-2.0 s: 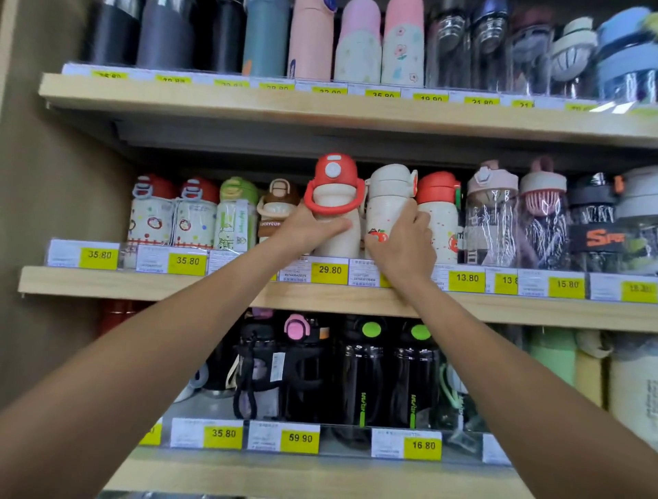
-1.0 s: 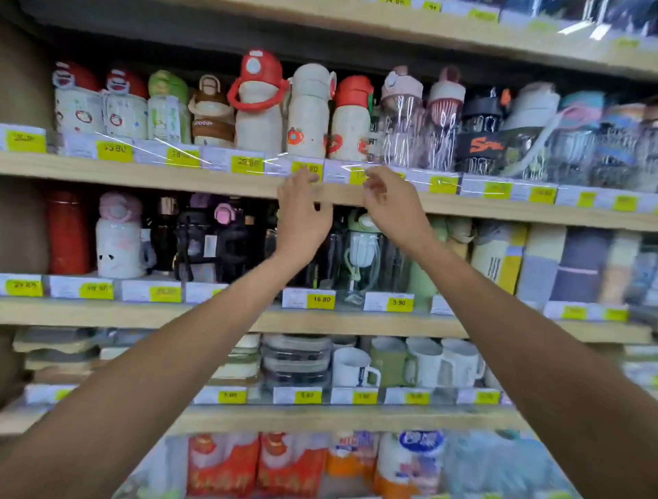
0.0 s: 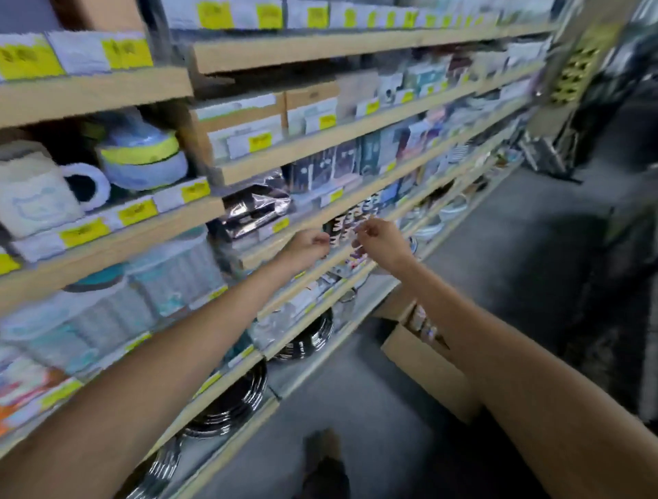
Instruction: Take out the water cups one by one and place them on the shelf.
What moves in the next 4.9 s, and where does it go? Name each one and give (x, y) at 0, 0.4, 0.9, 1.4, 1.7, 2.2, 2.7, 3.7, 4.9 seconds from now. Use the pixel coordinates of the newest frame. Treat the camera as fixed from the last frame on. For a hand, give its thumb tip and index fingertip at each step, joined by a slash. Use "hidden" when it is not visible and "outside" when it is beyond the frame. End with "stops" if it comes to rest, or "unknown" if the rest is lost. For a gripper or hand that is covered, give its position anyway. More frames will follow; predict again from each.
white bottle with blue cup lid and yellow ring: hidden (441, 321) (441, 321) (441, 321) (441, 321) (441, 325) (446, 318) (426, 269) outside
left hand: (329, 246)/(332, 244) (442, 234)/(441, 236) (481, 267)/(478, 261) (465, 292)/(459, 284) (447, 316)/(443, 309) (437, 326)/(440, 319) (440, 321)/(440, 316) (424, 269)/(416, 264) outside
right hand: (361, 232)/(352, 235) (468, 231)/(461, 232) (502, 260)/(498, 260) (483, 295)/(481, 293) (457, 316)/(457, 314) (440, 333)/(444, 326) (443, 320)/(447, 318) (418, 260)/(419, 264) unknown

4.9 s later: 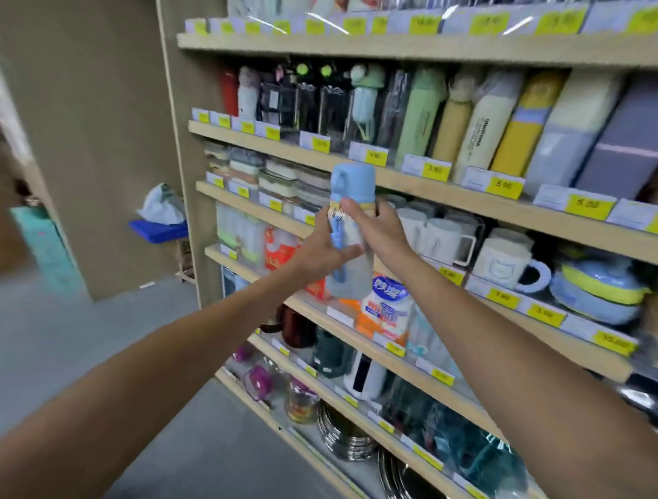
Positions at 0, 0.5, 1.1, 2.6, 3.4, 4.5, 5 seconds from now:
white bottle with blue cup lid and yellow ring: (351, 230) (239, 119) outside outside outside hidden hidden
left hand: (360, 244)/(337, 208) (251, 133)/(235, 114) outside outside (270, 24)/(261, 9) outside outside
right hand: (339, 199)/(350, 207) (232, 97)/(241, 106) outside outside (285, 8)/outside outside outside

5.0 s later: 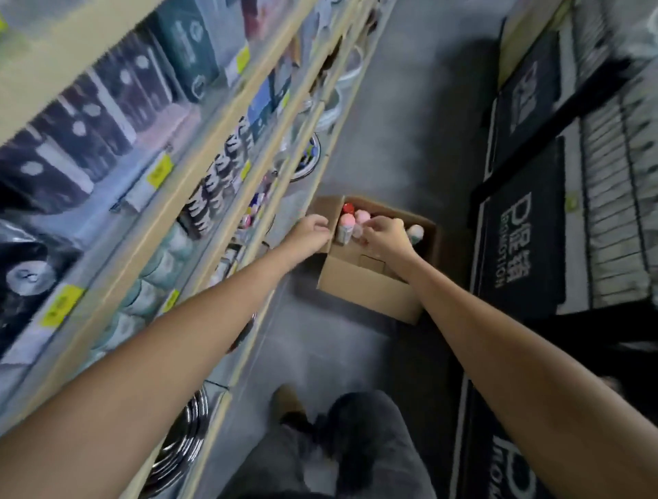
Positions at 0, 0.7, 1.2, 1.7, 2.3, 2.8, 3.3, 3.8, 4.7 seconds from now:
white puppy-print bottle with pink lid and blue latch: (345, 228) (345, 228) (345, 228) (353, 228) (357, 244) (374, 234) (339, 211) (234, 338) hidden
left hand: (328, 237)/(328, 226) (374, 184)/(365, 178) (358, 210)/(358, 202) (353, 225)/(352, 214) (351, 238)/(352, 235) (369, 235)/(358, 223) (355, 214)/(330, 199) (255, 337)/(216, 327) unknown
right hand: (366, 229)/(359, 241) (398, 185)/(393, 184) (368, 208)/(366, 206) (355, 230)/(356, 220) (352, 235)/(359, 236) (372, 222)/(375, 222) (341, 182)/(343, 184) (219, 347)/(203, 340) unknown

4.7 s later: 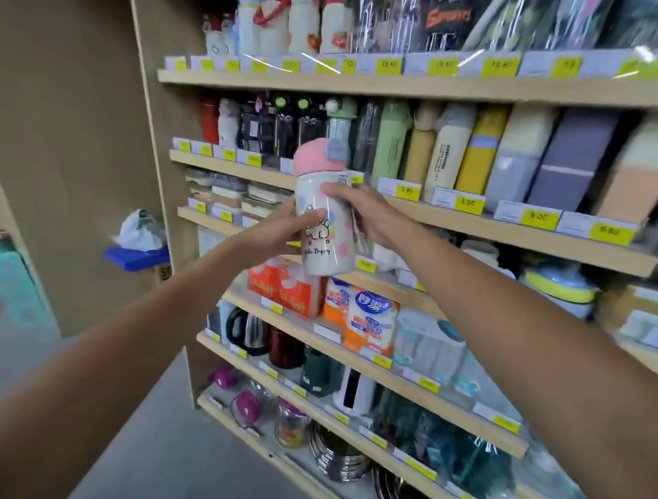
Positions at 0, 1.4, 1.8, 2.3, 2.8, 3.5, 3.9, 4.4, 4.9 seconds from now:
white puppy-print bottle with pink lid and blue latch: (324, 208) (170, 5) (185, 5) (202, 22) (199, 21) (176, 14) hidden hidden hidden
left hand: (329, 214)/(327, 203) (198, 22)/(182, 7) (211, 22)/(199, 2) (228, 37)/(216, 24) (228, 45)/(212, 28) (276, 115)/(281, 104) (377, 238)/(382, 233) (607, 498)/(615, 493) outside
right hand: (316, 191)/(319, 201) outside/(199, 7) (233, 31)/(243, 5) (241, 43)/(245, 16) (239, 46)/(248, 21) (294, 122)/(301, 112) (412, 253)/(420, 248) outside outside

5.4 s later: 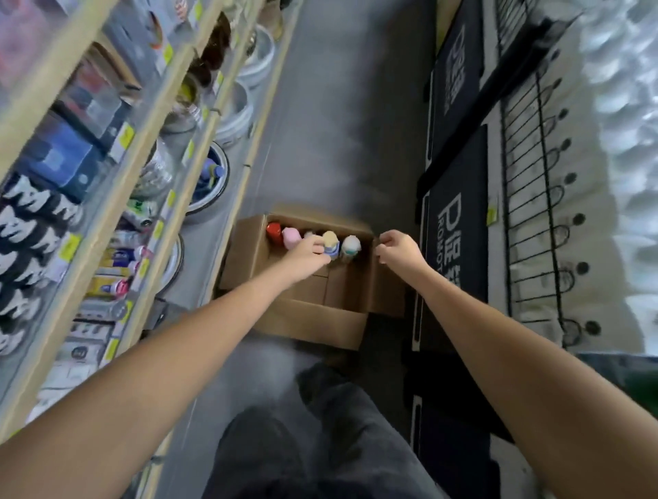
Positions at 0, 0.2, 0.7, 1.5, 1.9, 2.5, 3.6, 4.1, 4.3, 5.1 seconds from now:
white green-striped bottle with teal latch: (350, 248) (350, 248) (350, 248) (352, 243) (352, 248) (317, 230) hidden hidden hidden hidden
left hand: (328, 259)/(330, 249) (346, 236)/(348, 225) (345, 233)/(344, 223) (344, 256)/(347, 242) (344, 254)/(349, 247) (327, 233)/(313, 209) unknown
right hand: (378, 250)/(378, 243) (389, 221)/(389, 213) (360, 229)/(365, 219) (348, 255)/(359, 238) (346, 259)/(357, 243) (317, 215)/(328, 202) unknown

